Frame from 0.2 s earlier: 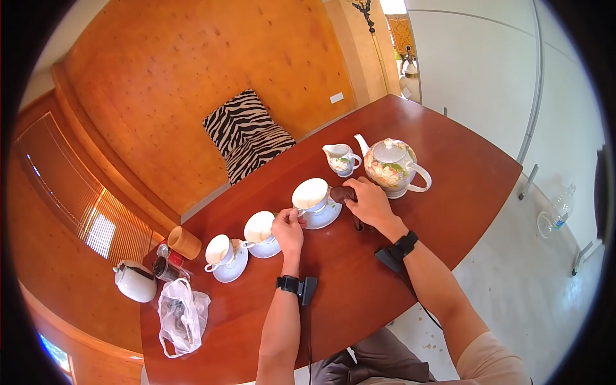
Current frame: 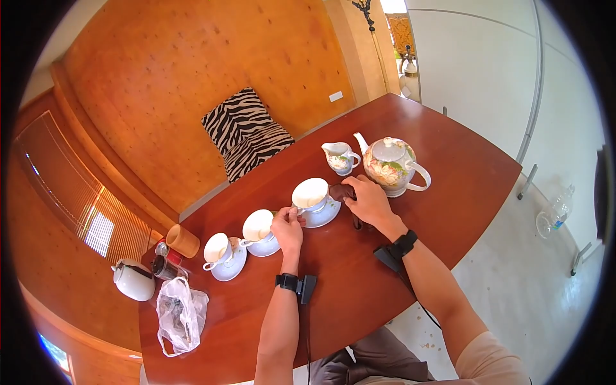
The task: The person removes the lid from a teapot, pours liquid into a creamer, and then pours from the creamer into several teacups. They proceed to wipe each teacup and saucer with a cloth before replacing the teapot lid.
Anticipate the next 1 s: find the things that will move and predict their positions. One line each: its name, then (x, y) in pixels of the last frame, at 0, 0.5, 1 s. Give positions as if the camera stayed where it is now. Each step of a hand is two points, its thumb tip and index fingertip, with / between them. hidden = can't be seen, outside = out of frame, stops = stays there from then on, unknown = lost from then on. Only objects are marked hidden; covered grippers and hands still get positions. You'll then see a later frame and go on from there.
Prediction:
dark brown cloth: (342, 193) (342, 192) (306, 218)
left hand: (293, 208)/(296, 210) (296, 211)/(293, 210) (214, 274)/(218, 273)

